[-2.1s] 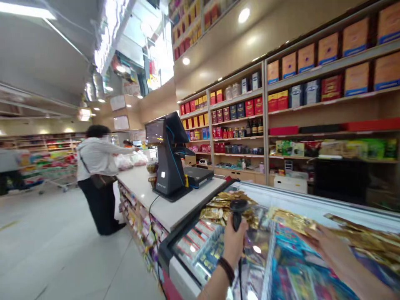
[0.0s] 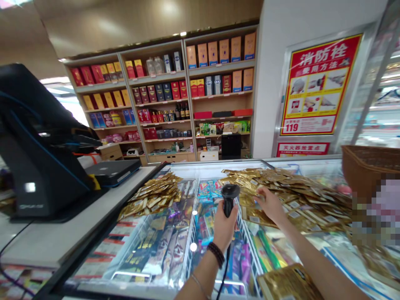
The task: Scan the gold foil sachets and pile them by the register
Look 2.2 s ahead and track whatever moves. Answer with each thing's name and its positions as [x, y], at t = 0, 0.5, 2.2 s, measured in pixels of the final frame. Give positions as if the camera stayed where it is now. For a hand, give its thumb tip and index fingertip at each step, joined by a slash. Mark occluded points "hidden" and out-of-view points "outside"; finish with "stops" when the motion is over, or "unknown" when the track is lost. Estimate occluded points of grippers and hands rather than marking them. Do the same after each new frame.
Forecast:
black handheld barcode scanner: [229, 197] [234, 200] [157, 207]
gold foil sachet: [250, 200] [260, 188] hidden
left hand: [241, 201]/[231, 207] [246, 205]/[236, 203] [163, 206]/[161, 217]
right hand: [250, 196]/[255, 194] [257, 186]/[265, 187] [175, 186]/[180, 180]

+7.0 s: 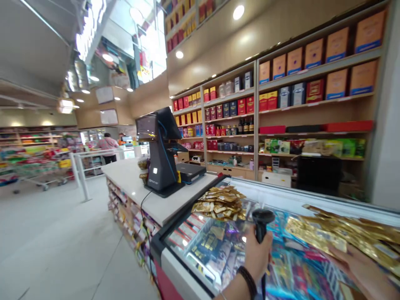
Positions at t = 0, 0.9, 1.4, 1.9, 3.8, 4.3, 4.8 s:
black handheld barcode scanner: [262, 223] [235, 209] [311, 227] [344, 260] [225, 212] [217, 213] [275, 218]
gold foil sachet: hidden outside [382, 299] outside [261, 213] [224, 220] [190, 227]
left hand: [277, 228]/[264, 234] [245, 211]/[236, 220] [333, 239]/[311, 243] [376, 281]/[346, 275] [235, 212]/[228, 221] [226, 214]/[219, 224] [293, 225]/[277, 231]
right hand: [324, 245]/[329, 237] [319, 227]/[324, 227] outside/[384, 291] [394, 271]/outside [266, 215]/[269, 208] [267, 209]/[270, 210] outside

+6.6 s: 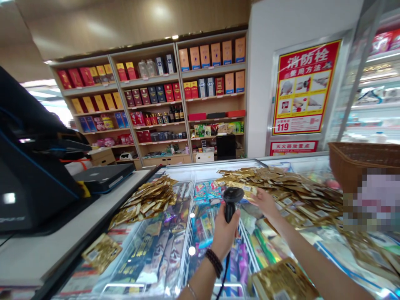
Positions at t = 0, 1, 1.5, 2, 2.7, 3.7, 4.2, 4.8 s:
black handheld barcode scanner: [232, 201] [225, 200] [167, 202] [135, 220] [201, 191] [221, 199] [227, 202] [228, 202]
gold foil sachet: [242, 189] [245, 192] hidden hidden [103, 250] stops
left hand: [241, 207]/[234, 211] [238, 205]/[230, 207] [175, 202]/[171, 210] [143, 216]/[143, 227] [210, 191]/[204, 201] [229, 202]/[222, 209] [238, 208]/[229, 208] [236, 209]/[228, 209]

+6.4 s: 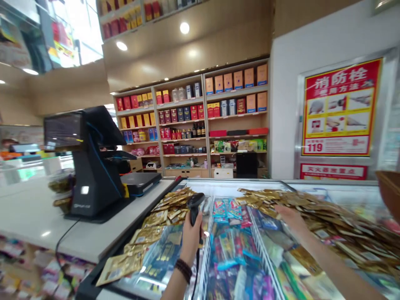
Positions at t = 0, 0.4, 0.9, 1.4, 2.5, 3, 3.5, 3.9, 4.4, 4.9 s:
black handheld barcode scanner: [195, 206] [225, 204] [238, 219] [245, 220] [250, 223] [222, 218] [167, 222] [173, 218] [217, 207] [243, 216]
gold foil sachet: [306, 260] [310, 255] [267, 220] hidden [267, 216] [230, 224] [191, 232] [183, 234] [173, 237] [173, 237]
gold foil sachet: outside outside outside outside outside hidden hidden hidden outside [268, 231]
left hand: [203, 207]/[198, 217] [234, 206]/[227, 215] [248, 220]/[240, 227] [256, 226]/[247, 231] [261, 231]/[250, 235] [231, 221]/[224, 227] [173, 221]/[171, 231] [180, 218]/[177, 228] [226, 209]/[219, 219] [251, 216]/[244, 224]
right hand: [272, 204]/[276, 207] [313, 259]/[310, 241] [269, 220]/[275, 210] unknown

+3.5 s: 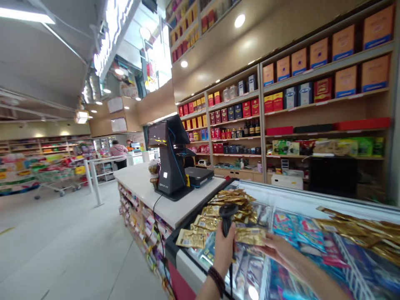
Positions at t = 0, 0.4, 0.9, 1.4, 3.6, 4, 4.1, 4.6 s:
black handheld barcode scanner: [227, 217] [233, 215] [288, 220] [334, 246] [293, 235] [253, 218] [252, 219] [298, 225]
gold foil sachet: [250, 237] [241, 235] [230, 233] stops
gold foil sachet: hidden hidden outside [396, 291] hidden hidden hidden [239, 228]
left hand: [235, 218]/[230, 227] [242, 218]/[236, 226] [305, 227]/[291, 236] [355, 252]/[336, 258] [311, 243]/[296, 248] [267, 227]/[256, 229] [265, 227]/[253, 228] [315, 233]/[299, 241]
right hand: [257, 239]/[255, 234] [290, 247]/[284, 241] outside [392, 275]/[380, 265] unknown

